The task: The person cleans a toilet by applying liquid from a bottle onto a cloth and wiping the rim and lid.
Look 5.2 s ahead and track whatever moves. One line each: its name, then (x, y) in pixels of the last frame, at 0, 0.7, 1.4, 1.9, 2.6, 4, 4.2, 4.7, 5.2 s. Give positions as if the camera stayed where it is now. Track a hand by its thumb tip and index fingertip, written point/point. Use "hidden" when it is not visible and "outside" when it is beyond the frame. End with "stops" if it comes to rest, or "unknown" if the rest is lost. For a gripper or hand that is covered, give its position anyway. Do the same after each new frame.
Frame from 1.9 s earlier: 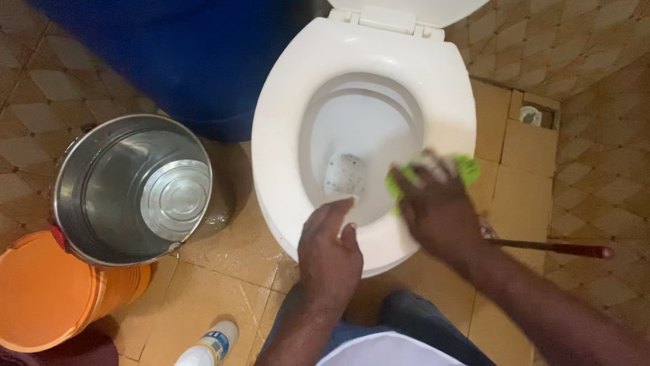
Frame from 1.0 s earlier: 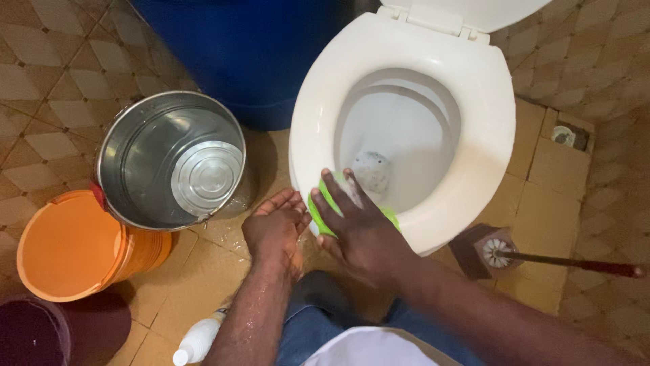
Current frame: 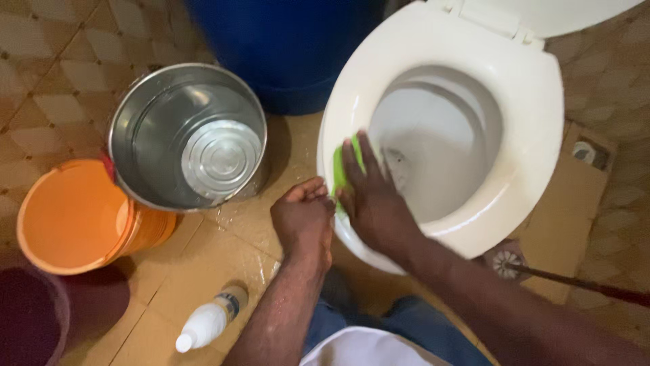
green mesh scrubbing cloth: (349, 170) (402, 152) (437, 143) (433, 149) (468, 149) (372, 186) (361, 193) (355, 152) (346, 114)
left hand: (330, 199)/(322, 179) (344, 136)/(370, 144) (399, 128)/(406, 120) (405, 104)/(427, 105) (437, 99)/(462, 101) (336, 142)/(344, 134) (323, 146)/(336, 139) (341, 153)/(337, 136) (349, 146)/(332, 135)
right hand: (338, 193)/(347, 143) (428, 126)/(401, 105) (454, 126)/(427, 107) (459, 119)/(438, 94) (483, 106)/(462, 88) (367, 210)/(368, 165) (368, 232)/(356, 197) (341, 205)/(347, 164) (334, 168)/(327, 130)

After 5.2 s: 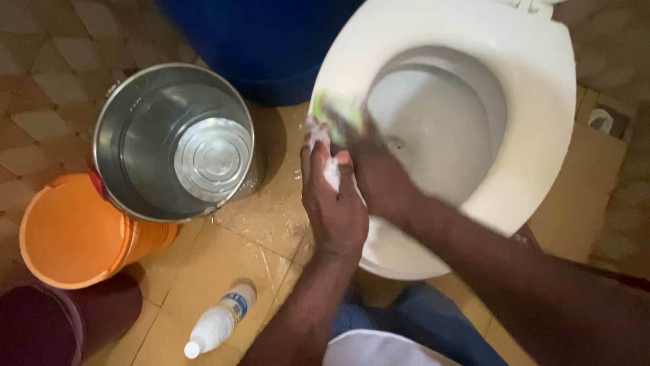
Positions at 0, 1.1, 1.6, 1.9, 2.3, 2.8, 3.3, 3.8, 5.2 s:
green mesh scrubbing cloth: (338, 113) (359, 79) (355, 54) (436, 6) (411, 5) (446, 4) (491, 13) (541, 70) outside
left hand: (343, 152)/(323, 138) (360, 140)/(348, 110) (358, 134)/(345, 106) (363, 138)/(343, 101) (363, 136)/(345, 98) (360, 135)/(343, 96) (359, 135)/(345, 101) (366, 141)/(348, 103) (363, 135)/(345, 96)
right hand: (328, 174)/(318, 133) (361, 113)/(352, 86) (360, 105)/(346, 70) (418, 36)/outside (387, 46)/(384, 1) (410, 46)/outside (462, 62)/(471, 2) (515, 112)/(520, 54) (481, 32)/outside

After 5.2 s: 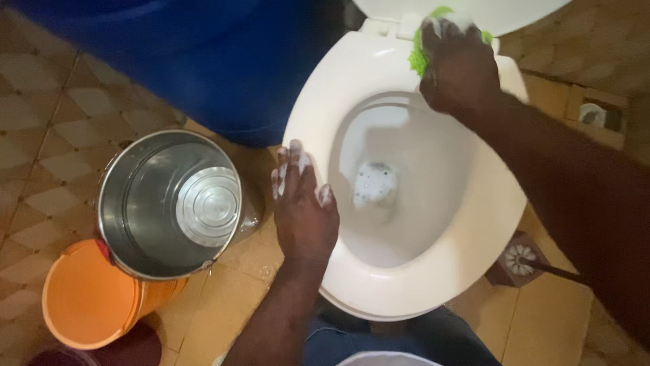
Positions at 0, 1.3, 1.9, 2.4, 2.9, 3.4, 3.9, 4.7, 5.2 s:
green mesh scrubbing cloth: (444, 41) (457, 62) (445, 57) (370, 33) (422, 31) (481, 60) (512, 119) (512, 87) (513, 163)
left hand: (324, 188)/(303, 153) (322, 186)/(304, 151) (323, 183)/(304, 148) (325, 181)/(305, 147) (326, 185)/(307, 150) (326, 189)/(307, 156) (330, 189)/(307, 155) (330, 192)/(312, 159) (325, 200)/(299, 168)
right hand: (432, 72)/(428, 21) (444, 102)/(432, 48) (448, 82)/(441, 47) (380, 42)/(376, 24) (419, 67)/(401, 16) (471, 99)/(464, 45) (476, 152)/(499, 101) (479, 122)/(509, 73) (475, 201)/(491, 153)

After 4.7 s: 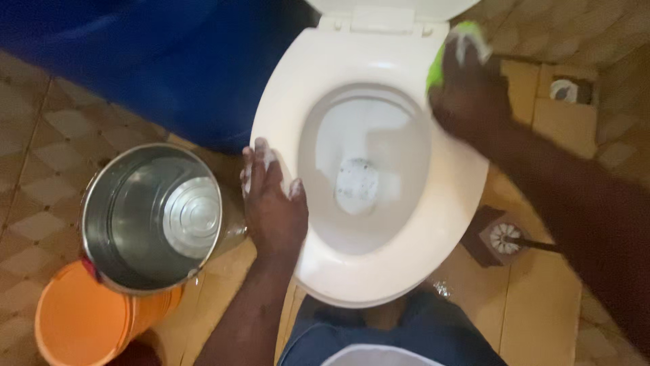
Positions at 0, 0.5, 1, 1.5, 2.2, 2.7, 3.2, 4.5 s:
green mesh scrubbing cloth: (456, 55) (464, 128) (343, 243) (321, 247) (309, 238) (270, 221) (275, 188) (274, 129)
left hand: (297, 185)/(274, 156) (293, 194)/(264, 167) (274, 227)/(251, 205) (265, 245)/(264, 222) (262, 234)/(270, 225) (273, 236)/(261, 216) (272, 228)/(265, 209) (262, 189)/(251, 171)
right hand: (431, 94)/(451, 42) (436, 171)/(443, 122) (326, 271)/(317, 226) (320, 286)/(290, 247) (312, 277)/(280, 242) (276, 253)/(258, 206) (284, 216)/(271, 189) (284, 162)/(262, 129)

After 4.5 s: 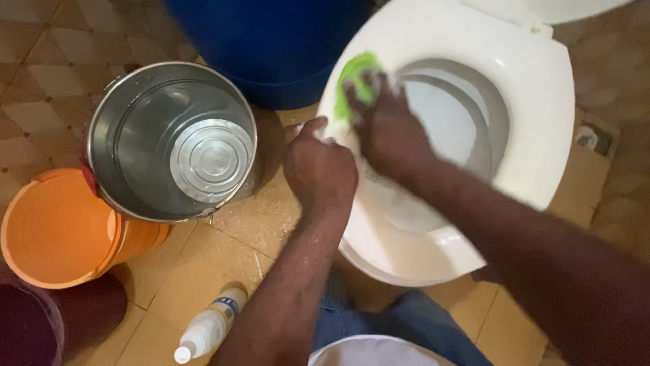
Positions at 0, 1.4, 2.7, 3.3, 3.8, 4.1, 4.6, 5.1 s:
green mesh scrubbing cloth: (359, 86) (350, 82) (395, 243) (481, 218) (531, 198) (566, 129) (567, 131) (564, 115)
left hand: (328, 143)/(321, 121) (329, 114)/(307, 91) (386, 195)/(387, 187) (435, 230)/(437, 213) (485, 210)/(486, 180) (532, 177)/(507, 165) (546, 140)/(512, 138) (571, 136)/(512, 120)
right hand: (354, 125)/(346, 83) (348, 136)/(337, 112) (401, 239)/(391, 221) (455, 240)/(454, 210) (494, 218)/(518, 175) (518, 161)/(549, 117) (511, 166)/(542, 121) (506, 148)/(551, 93)

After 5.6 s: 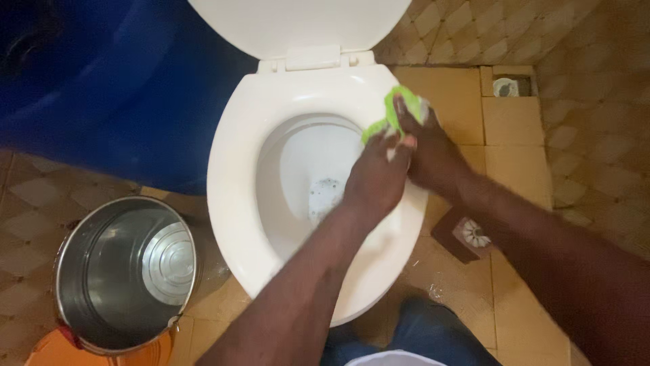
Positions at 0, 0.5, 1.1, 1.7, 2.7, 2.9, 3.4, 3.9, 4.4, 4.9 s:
green mesh scrubbing cloth: (396, 114) (394, 184) (365, 254) (334, 288) (311, 282) (269, 258) (283, 275) (296, 280) (344, 258) (364, 274)
left hand: (406, 140)/(392, 137) (382, 233)/(373, 217) (355, 297)/(350, 278) (332, 315)/(323, 302) (325, 286)/(297, 278) (268, 265)/(250, 251) (288, 281)/(270, 271) (312, 284)/(288, 273) (363, 279)/(365, 260) (376, 288)/(357, 267)
right hand: (391, 153)/(399, 95) (365, 225)/(369, 183) (351, 286)/(349, 244) (345, 309)/(315, 290) (366, 287)/(354, 267) (356, 289)/(350, 264) (350, 288)/(344, 258) (361, 285)/(342, 263) (388, 285)/(370, 260) (367, 285)/(370, 259)

